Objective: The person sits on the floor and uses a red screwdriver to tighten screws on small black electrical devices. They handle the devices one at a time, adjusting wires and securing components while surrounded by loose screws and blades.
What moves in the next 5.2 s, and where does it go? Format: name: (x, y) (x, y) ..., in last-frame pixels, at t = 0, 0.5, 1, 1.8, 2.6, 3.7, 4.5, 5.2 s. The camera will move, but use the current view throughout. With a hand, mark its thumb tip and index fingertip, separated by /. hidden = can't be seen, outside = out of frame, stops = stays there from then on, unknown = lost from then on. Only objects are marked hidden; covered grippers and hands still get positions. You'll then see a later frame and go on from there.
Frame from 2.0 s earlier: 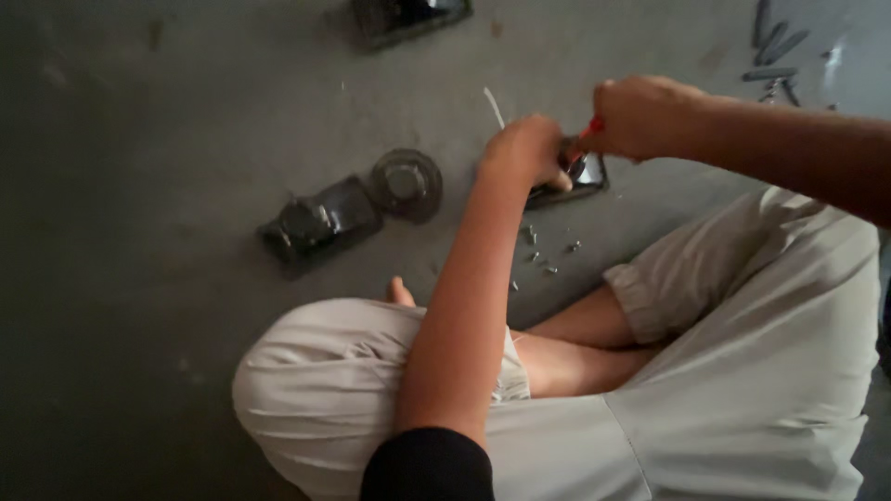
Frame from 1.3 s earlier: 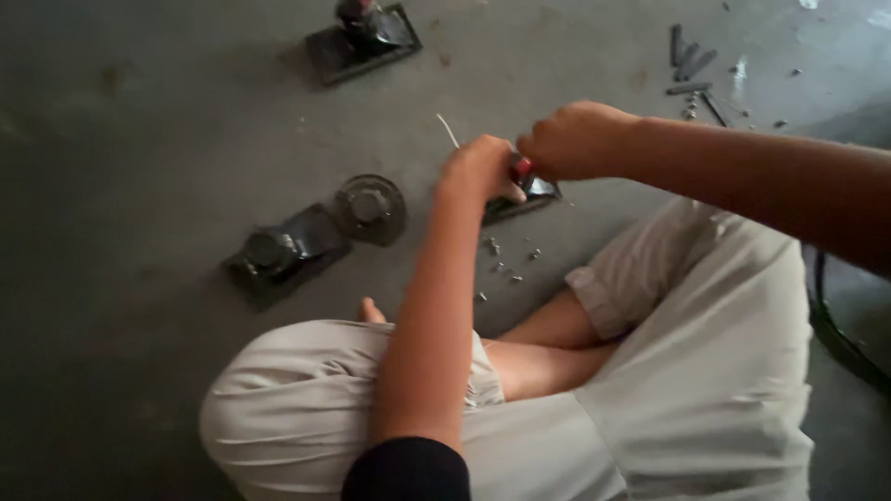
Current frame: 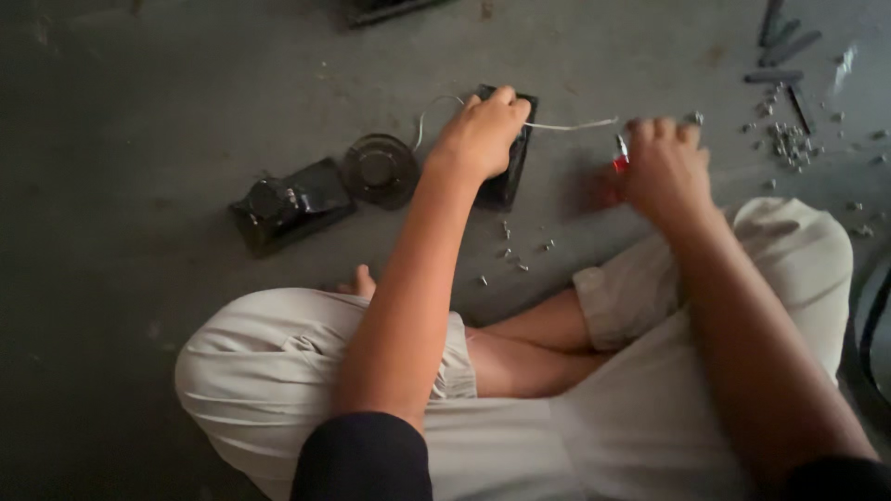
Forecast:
red screwdriver: (621, 167) (631, 172) (631, 172) (631, 172) (631, 172) (627, 155) (619, 92) (622, 86)
small silver screw: (548, 246) hidden hidden (546, 135) (543, 141) hidden hidden hidden
left hand: (490, 142)/(520, 113) (462, 150)/(473, 89) (497, 158)/(492, 73) (521, 177)/(517, 116) (524, 174)/(521, 112) (531, 169)/(525, 109) (536, 154)/(539, 133) (531, 131)/(533, 129)
right hand: (604, 181)/(630, 136) (545, 235)/(541, 222) (548, 194)/(545, 188) (550, 140)/(565, 105) (548, 139)/(560, 117) (624, 167)/(645, 132) (626, 98)/(627, 75) (628, 92)/(630, 68)

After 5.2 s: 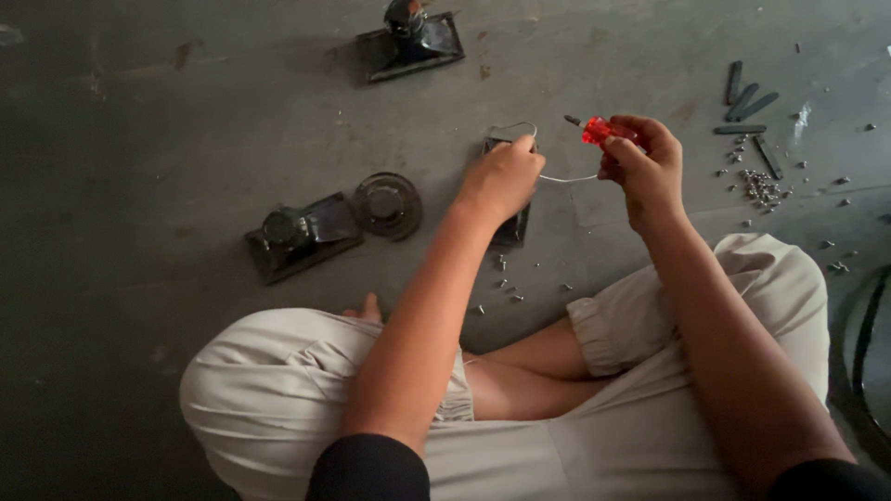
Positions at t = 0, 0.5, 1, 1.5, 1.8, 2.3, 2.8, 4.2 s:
red screwdriver: (603, 132) (587, 144) (570, 160) (569, 164) (565, 167) (568, 167) (565, 167) (553, 168)
left hand: (526, 173)/(527, 171) (531, 180)/(530, 166) (510, 200)/(515, 156) stops
right hand: (610, 139)/(612, 120) (600, 146)/(600, 127) (577, 165)/(582, 136) (576, 168)/(583, 139) (576, 171)/(582, 142) (575, 171)/(582, 141) (573, 172)/(581, 143) (564, 181)/(555, 138)

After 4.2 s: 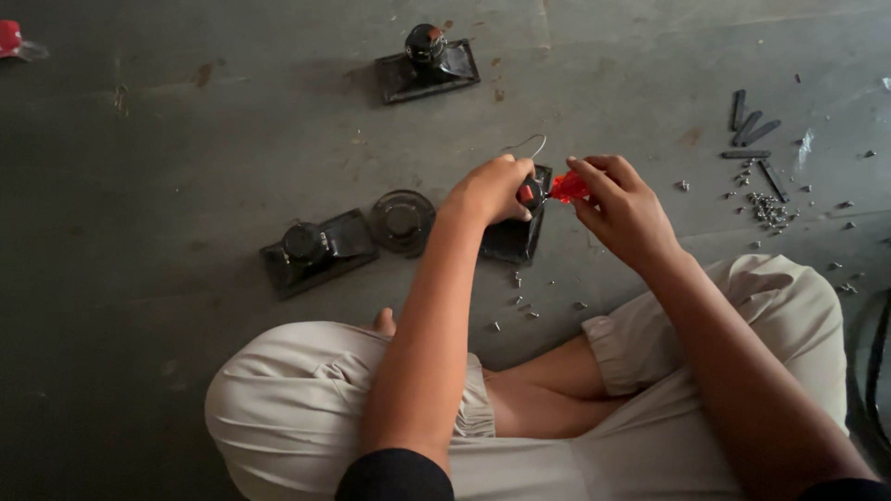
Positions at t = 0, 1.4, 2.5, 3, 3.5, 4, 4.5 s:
black horn tweeter with red label and white wires: (522, 213) (521, 215) (535, 213) (535, 212) (535, 224) (538, 229) (545, 223)
red screwdriver: (572, 188) (558, 175) (573, 186) (572, 189) (583, 168) hidden hidden
left hand: (523, 221)/(528, 182) (525, 218)/(525, 188) (524, 213)/(561, 180) (525, 214)/(555, 183) (579, 176)/(572, 158) (567, 185)/(565, 171) (578, 189)/(559, 173)
right hand: (578, 202)/(571, 160) (559, 175)/(572, 150) (563, 198)/(571, 162) (567, 191)/(587, 163) (565, 197)/(577, 167) (577, 200)/(568, 170) (551, 208)/(561, 178)

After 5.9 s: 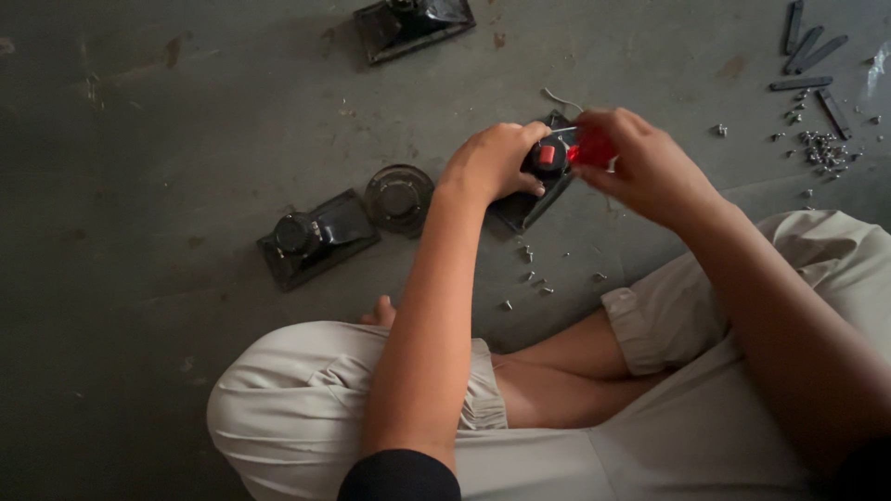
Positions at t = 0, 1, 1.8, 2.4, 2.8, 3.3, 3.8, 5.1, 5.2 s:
red screwdriver: (590, 149) (582, 156) (590, 139) (584, 153) (578, 150) (573, 156) (581, 154) (588, 173) (586, 174)
left hand: (538, 191)/(544, 130) (536, 192)/(541, 137) (536, 192)/(539, 140) (539, 192)/(538, 142) (536, 190)/(538, 142) (537, 191)/(535, 143) (537, 190)/(534, 148) stops
right hand: (577, 172)/(588, 114) (581, 149)/(604, 129) (571, 149)/(594, 125) (575, 146)/(589, 110) (567, 169)/(579, 127) (565, 166)/(565, 131) (578, 180)/(586, 136) (583, 201)/(580, 168) (590, 203)/(579, 167)

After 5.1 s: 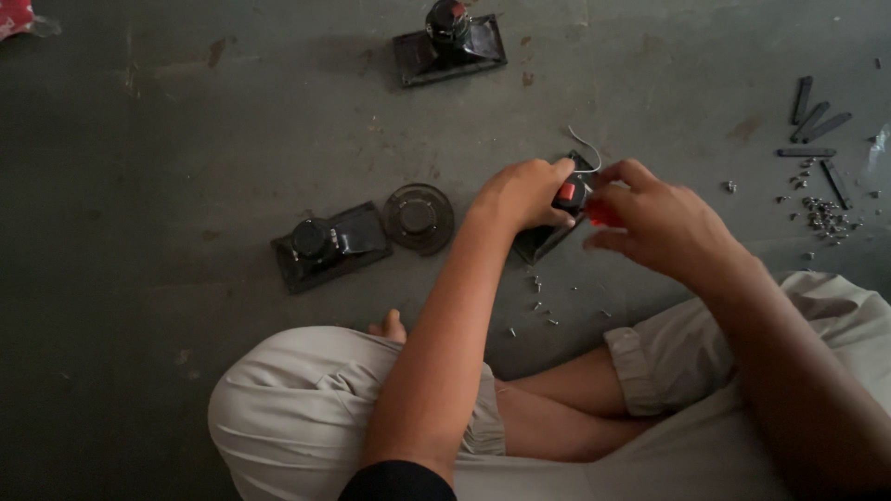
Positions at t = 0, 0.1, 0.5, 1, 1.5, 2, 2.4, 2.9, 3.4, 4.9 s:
red screwdriver: (603, 212) (600, 212) (596, 210) (591, 192) (588, 194) (597, 195) (608, 195) (603, 207) (598, 207) (590, 204)
right hand: (595, 238)/(596, 207) (602, 241)/(594, 206) (595, 200)/(632, 205) (573, 206)/(608, 183) (577, 204)/(584, 176) (590, 205)/(610, 187) (590, 208)/(616, 178) (593, 197)/(623, 188) (579, 211)/(618, 179) (583, 211)/(600, 198)

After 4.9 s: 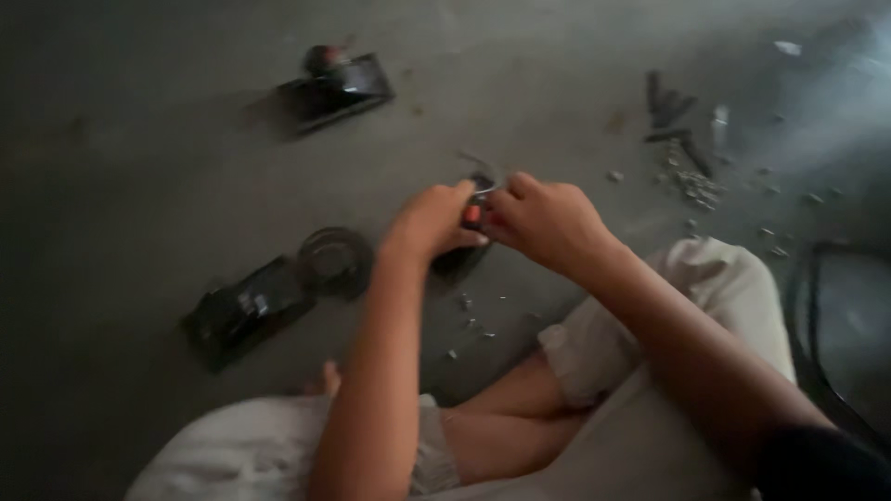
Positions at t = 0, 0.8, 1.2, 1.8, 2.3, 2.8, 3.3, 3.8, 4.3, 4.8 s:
black horn tweeter with red label and white wires: (469, 230) (476, 228) (477, 226) (477, 224) (468, 223) stops
red screwdriver: (496, 217) (501, 210) (521, 208) (552, 236) (560, 234) stops
left hand: (480, 242)/(463, 202) (482, 239)/(467, 202) (484, 242)/(468, 207) (467, 239)/(459, 200) (455, 217)/(459, 170) (475, 214)/(447, 193) (475, 224)/(456, 191) (449, 227)/(430, 181) (441, 242)/(431, 202) (470, 228)/(452, 195)
right hand: (493, 224)/(505, 209) (498, 224)/(502, 196) (511, 205)/(527, 190) (559, 247)/(549, 222) (520, 297)/(505, 268) (513, 288)/(504, 275) (502, 302)/(497, 279) (519, 266)/(515, 258) (478, 298)/(461, 288) (475, 302)/(465, 297)

